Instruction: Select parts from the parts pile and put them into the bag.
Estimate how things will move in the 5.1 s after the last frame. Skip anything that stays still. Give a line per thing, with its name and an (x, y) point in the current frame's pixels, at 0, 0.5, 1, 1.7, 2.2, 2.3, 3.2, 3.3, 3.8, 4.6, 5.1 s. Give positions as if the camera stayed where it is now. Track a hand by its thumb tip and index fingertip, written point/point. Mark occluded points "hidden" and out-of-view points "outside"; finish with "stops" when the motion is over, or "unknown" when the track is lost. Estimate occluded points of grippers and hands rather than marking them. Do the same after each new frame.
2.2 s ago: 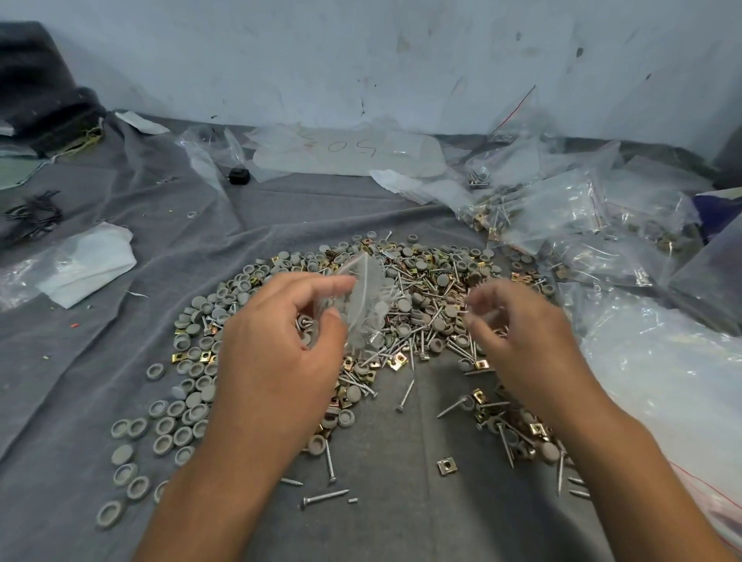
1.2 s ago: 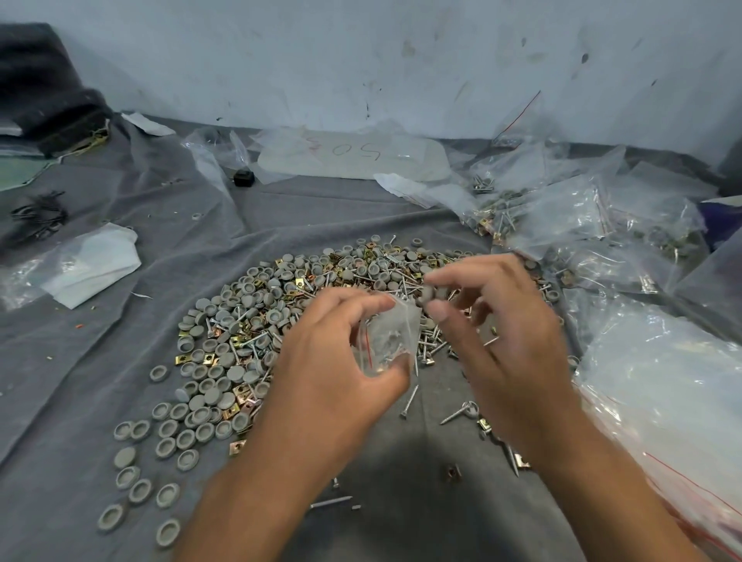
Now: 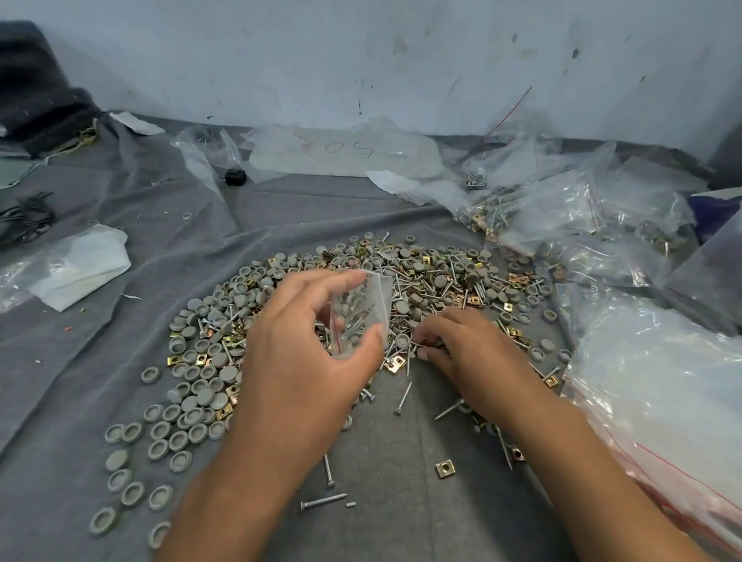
small clear zip bag: (358, 313) (364, 316) (371, 322) (374, 328) (370, 326) (371, 327) (378, 332) (376, 329) (373, 328) (375, 328) (379, 338)
silver screw: hidden (416, 348) (428, 290) hidden hidden hidden hidden hidden hidden hidden hidden
left hand: (382, 329)/(373, 273) (387, 334)/(377, 278) (393, 343)/(382, 289) (396, 346)/(388, 293) (397, 344)/(384, 289) (397, 345)/(384, 290) (402, 349)/(392, 296) (397, 349)/(390, 293) (398, 347)/(387, 292) (402, 349)/(389, 292) (408, 353)/(399, 299)
right hand: (416, 347)/(413, 336) (413, 351)/(411, 340) (429, 296)/(426, 304) (438, 351)/(425, 335) (398, 389)/(405, 387) (396, 403)/(401, 400) (425, 318)/(430, 306) (427, 350)/(421, 338) (426, 338)/(430, 351) (438, 331)/(445, 341) (404, 320)/(391, 303)

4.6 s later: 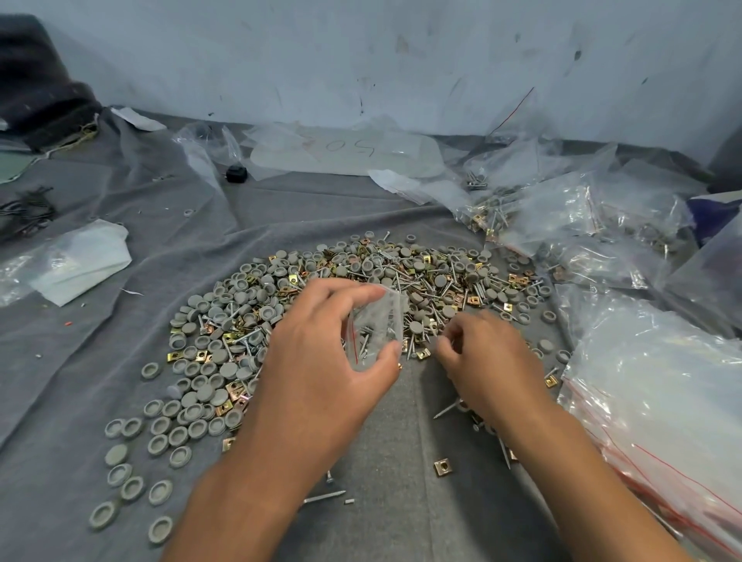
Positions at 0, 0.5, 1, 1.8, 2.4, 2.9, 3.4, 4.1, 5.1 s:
small clear zip bag: (376, 326) (380, 336) (383, 337) (335, 295) (348, 306) (353, 307) (376, 324) (373, 323) (339, 305)
left hand: (403, 347)/(390, 290) (408, 351)/(399, 297) (411, 357)/(405, 297) (353, 304)/(343, 251) (367, 320)/(360, 265) (372, 323)/(364, 270) (396, 342)/(390, 288) (390, 341)/(385, 286) (362, 324)/(352, 267)
right hand: (437, 330)/(444, 340) (404, 318)/(392, 301) (405, 339)/(388, 313) (373, 379)/(391, 356) (416, 372)/(405, 353) (395, 365)/(386, 352) (409, 309)/(400, 301) (421, 356)/(423, 338) (367, 364)/(359, 345)

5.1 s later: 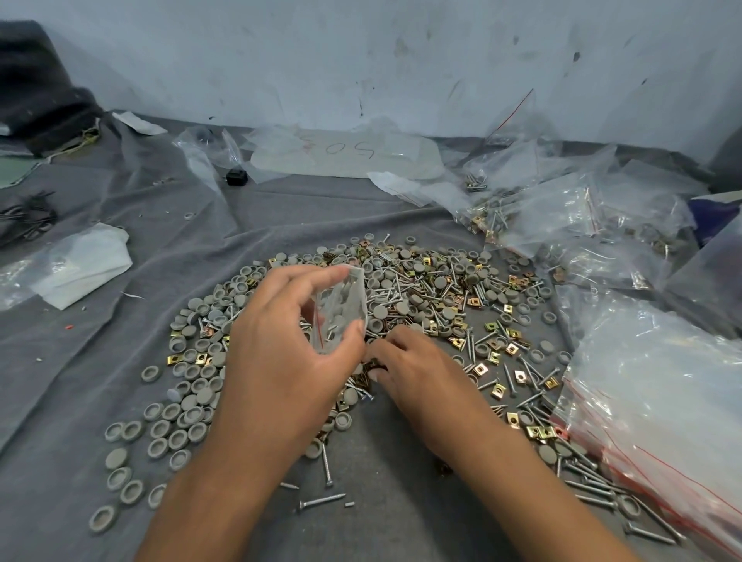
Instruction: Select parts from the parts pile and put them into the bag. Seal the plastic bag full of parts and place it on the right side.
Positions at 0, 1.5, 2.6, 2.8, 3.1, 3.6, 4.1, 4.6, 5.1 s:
small clear zip bag: (339, 307) (343, 311) (346, 312) (346, 313) (355, 318) (368, 327) (402, 354) (421, 339) (415, 354)
square brass clip nut: hidden hidden (365, 400) (365, 401) (411, 293) hidden hidden hidden hidden
left hand: (361, 326)/(351, 269) (364, 328)/(355, 274) (366, 330)/(356, 274) (367, 331)/(359, 275) (377, 336)/(371, 281) (391, 340)/(383, 290) (417, 345)/(402, 307) (391, 325)/(377, 302) (390, 331)/(379, 312)
right hand: (367, 366)/(359, 347) (372, 390)/(361, 370) (371, 395)/(368, 384) (367, 399)/(357, 384) (420, 297)/(412, 286) (394, 306)/(392, 298) (442, 311)/(440, 298) (459, 308)/(475, 286) (439, 324)/(456, 278)

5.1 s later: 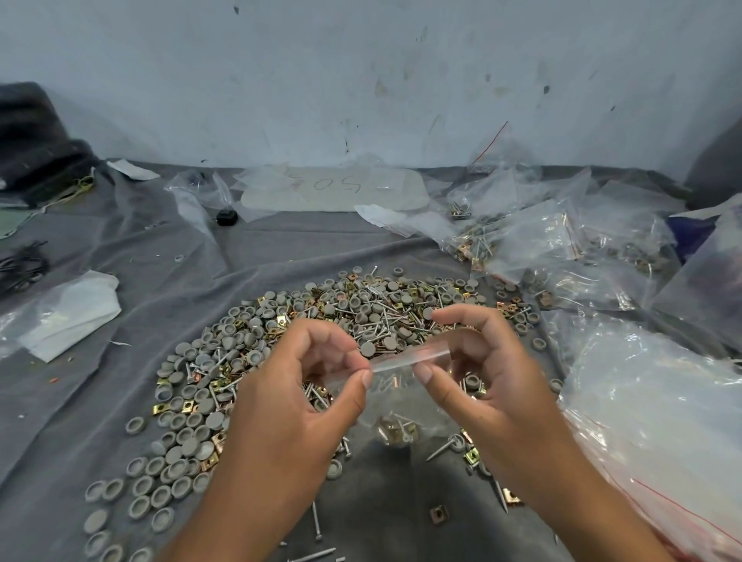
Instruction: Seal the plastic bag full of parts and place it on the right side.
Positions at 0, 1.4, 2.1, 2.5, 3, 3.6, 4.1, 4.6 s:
small clear zip bag: (397, 396) (402, 402) (390, 414) (405, 415) (494, 222) (547, 246) stops
small clear zip bag: hidden hidden hidden hidden hidden hidden (628, 398) (407, 364)
left hand: (370, 374)/(357, 357) (378, 380)/(334, 350) (393, 375)/(351, 359) (397, 407)/(369, 365) (342, 339)/(317, 306) (344, 330)/(328, 308) (368, 353)/(366, 331) (412, 391)/(403, 383)
right hand: (416, 366)/(432, 318) (418, 370)/(444, 310) (408, 378)/(431, 328) (434, 391)/(460, 339) (518, 161)/(539, 156) (602, 289)/(613, 281) (612, 372)/(627, 337) (382, 367)/(418, 350)

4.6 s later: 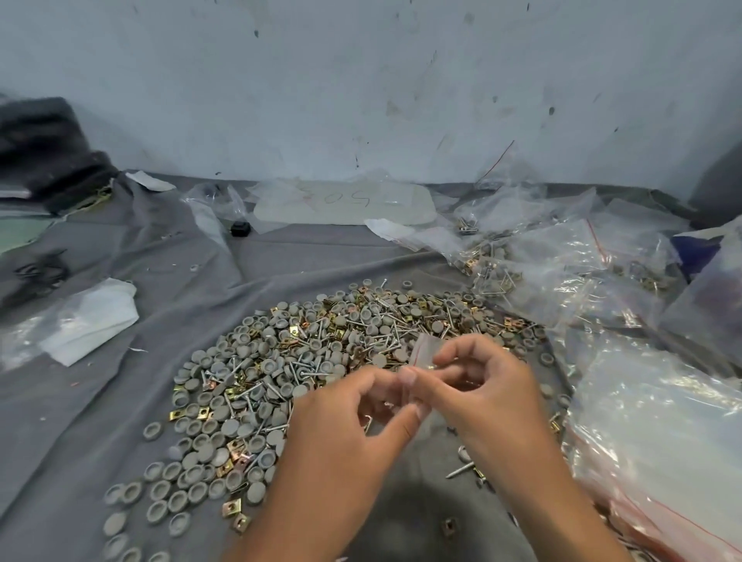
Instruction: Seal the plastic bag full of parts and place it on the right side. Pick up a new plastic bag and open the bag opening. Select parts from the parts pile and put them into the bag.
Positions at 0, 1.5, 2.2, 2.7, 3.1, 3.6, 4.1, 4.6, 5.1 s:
small clear zip bag: (422, 377) (269, 309) (367, 363) (378, 368) (372, 369) (271, 309) (295, 331) stops
left hand: (427, 403)/(418, 395) (258, 330)/(251, 293) (376, 380)/(381, 330) (399, 388)/(392, 331) (395, 384)/(387, 321) (278, 328)/(265, 276) (301, 345)/(292, 300) stops
right hand: (399, 379)/(432, 363) (326, 380)/(311, 354) (381, 384)/(379, 361) (392, 375)/(396, 342) (381, 358)/(387, 335) (351, 393)/(340, 359) (360, 384)/(357, 370) (350, 391)/(358, 387) (414, 406)/(390, 391)

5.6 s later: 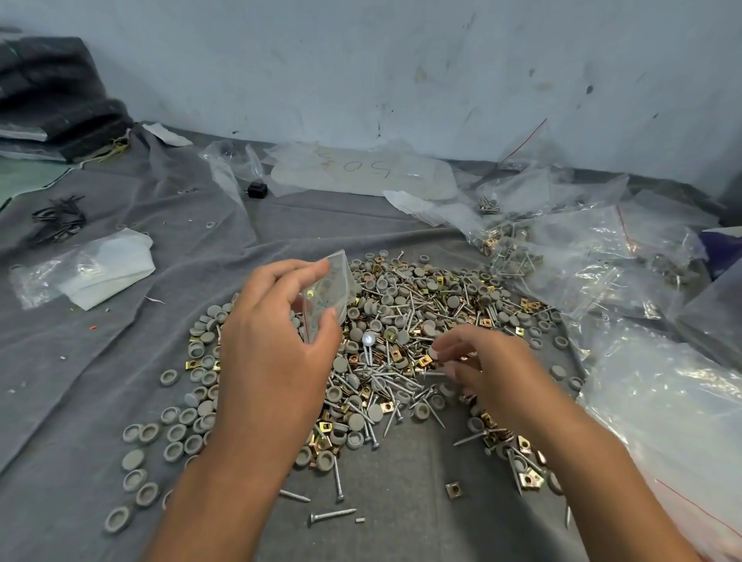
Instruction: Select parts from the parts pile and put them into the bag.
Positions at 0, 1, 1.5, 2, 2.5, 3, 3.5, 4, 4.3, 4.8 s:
small clear zip bag: (327, 294) (332, 297) (350, 312) (380, 342) (387, 342) (371, 330) (372, 331) (376, 333) (386, 347) (394, 352)
grey plastic cap: (421, 411) (421, 411) (416, 409) (413, 370) (409, 321) hidden hidden hidden hidden hidden
silver screw: hidden hidden hidden hidden hidden hidden hidden (402, 356) (435, 324) (418, 344)
left hand: (333, 308)/(326, 258) (340, 313)/(332, 263) (361, 332)/(360, 275) (398, 365)/(402, 299) (406, 366)/(403, 301) (381, 356)/(382, 292) (381, 356)/(386, 292) (388, 360)/(390, 298) (397, 369)/(395, 307) (412, 375)/(408, 311)
right hand: (447, 363)/(431, 352) (430, 402)/(436, 397) (409, 410)/(399, 397) (400, 341)/(396, 324) (413, 331)/(416, 310) (403, 383)/(405, 378) (377, 384)/(384, 363) (404, 356)/(404, 360) (442, 332)/(442, 327) (415, 347)/(417, 326)

